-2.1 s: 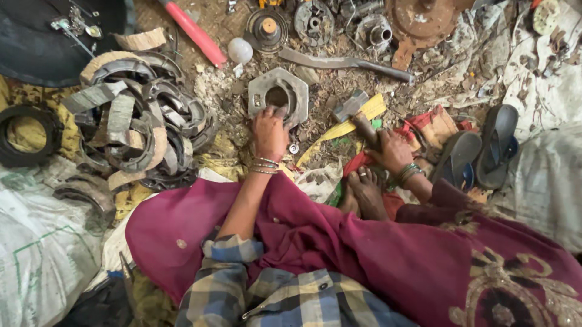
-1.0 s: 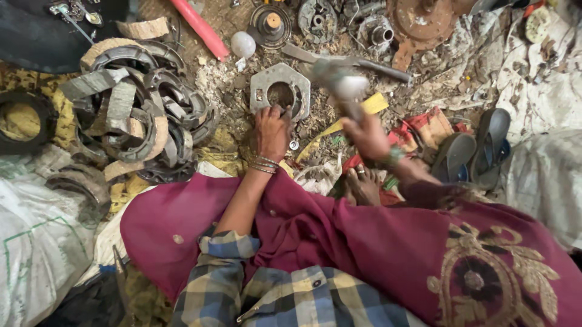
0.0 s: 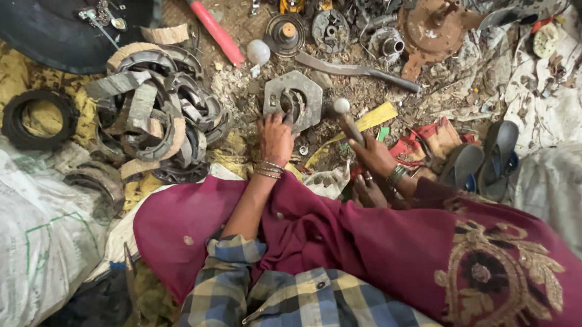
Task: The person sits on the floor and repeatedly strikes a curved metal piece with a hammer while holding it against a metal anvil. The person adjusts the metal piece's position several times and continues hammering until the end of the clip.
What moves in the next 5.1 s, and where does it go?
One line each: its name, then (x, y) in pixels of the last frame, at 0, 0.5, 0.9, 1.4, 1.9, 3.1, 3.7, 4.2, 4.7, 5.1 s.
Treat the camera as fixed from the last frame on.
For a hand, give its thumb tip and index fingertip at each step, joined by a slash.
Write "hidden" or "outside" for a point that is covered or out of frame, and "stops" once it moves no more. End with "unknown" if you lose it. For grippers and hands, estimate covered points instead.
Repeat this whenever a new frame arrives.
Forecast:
hammer with wooden handle: (344, 119) (351, 131) (352, 133) (353, 129) (351, 130) (374, 92) (367, 92) (380, 96) (537, 91) (350, 100)
curved metal brake shoe: (295, 104) (287, 119) (295, 104) (299, 105) (306, 102) (307, 102) (306, 104) (311, 100) (310, 103) (304, 108)
left hand: (295, 132)/(290, 115) (287, 111)/(285, 109) (305, 110)/(291, 92) (306, 126)/(293, 117) (303, 130)/(295, 116) (297, 130)/(299, 123) (296, 129)/(296, 129) stops
right hand: (353, 144)/(362, 147) (354, 151)/(360, 147) (354, 152)/(359, 148) (355, 149)/(364, 146) (354, 151)/(362, 148) (373, 120)/(371, 120) (368, 120)/(368, 121) (375, 122)/(372, 124) (477, 112)/(460, 97) (356, 120)/(360, 118)

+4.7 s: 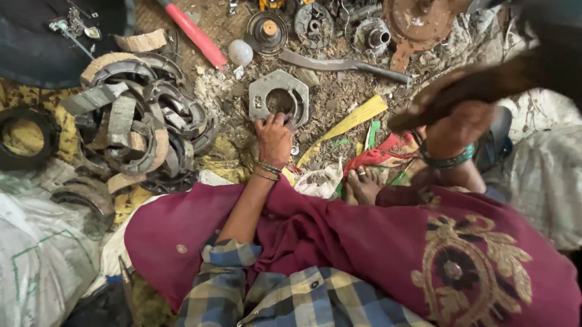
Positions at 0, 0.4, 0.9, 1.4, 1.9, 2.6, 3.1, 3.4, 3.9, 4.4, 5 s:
hammer with wooden handle: (514, 77) (336, 97) (408, 116) (490, 76) (370, 84) (360, 101) (330, 126) (369, 99) (337, 126) (434, 147) (487, 104)
right hand: (458, 102)/(441, 88) (343, 116)/(348, 114) (375, 119)/(370, 110) (447, 110)/(429, 102) (375, 110)/(372, 116) (367, 125)/(365, 128) (343, 138)/(347, 133) (376, 127)/(370, 126) (345, 141)/(350, 136) (341, 146)/(344, 141) (422, 118)/(412, 105)

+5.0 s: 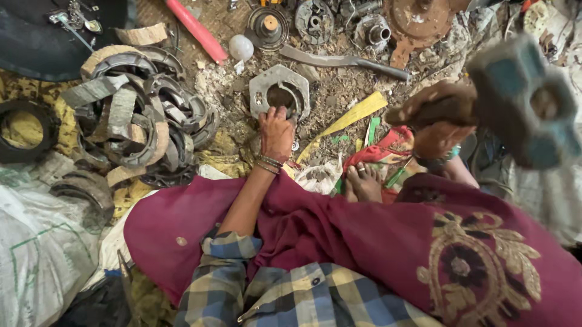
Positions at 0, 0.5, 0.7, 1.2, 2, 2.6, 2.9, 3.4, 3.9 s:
hammer with wooden handle: (496, 104) (346, 113) (345, 119) (345, 122) (334, 121) (373, 116) (362, 95) (333, 120) (470, 95)
curved metal brake shoe: (296, 95) (295, 100) (294, 102) (294, 99) (299, 99) (297, 97) (299, 100) (285, 100) (297, 100)
left hand: (292, 124)/(292, 123) (295, 128)/(290, 122) (300, 124)/(291, 116) (296, 133)/(286, 109) (289, 129)/(290, 124) (290, 122)/(290, 118) (290, 126)/(289, 120) (285, 123)/(285, 116) (288, 126)/(289, 118)
right hand: (429, 116)/(419, 103) (349, 134)/(355, 137) (348, 138)/(359, 129) (348, 141)/(354, 136) (347, 148)/(350, 144) (349, 130)/(351, 126) (369, 122)/(366, 124) (346, 134)/(350, 132) (400, 111)/(393, 103)

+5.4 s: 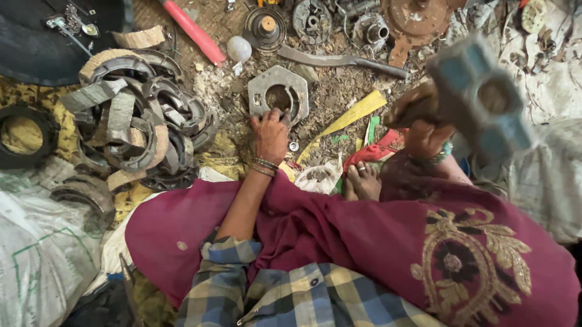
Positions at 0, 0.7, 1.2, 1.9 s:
hammer with wooden handle: (459, 102) (348, 119) (395, 118) (399, 131)
curved metal brake shoe: (294, 101) (287, 100) (283, 103) (262, 91)
left hand: (284, 127)/(288, 117) (280, 127)/(283, 111) (283, 119)/(278, 100) (264, 102)/(259, 84)
right hand: (389, 115)/(382, 108) (362, 139)/(360, 144) (387, 141)/(393, 139) (381, 84)/(386, 64)

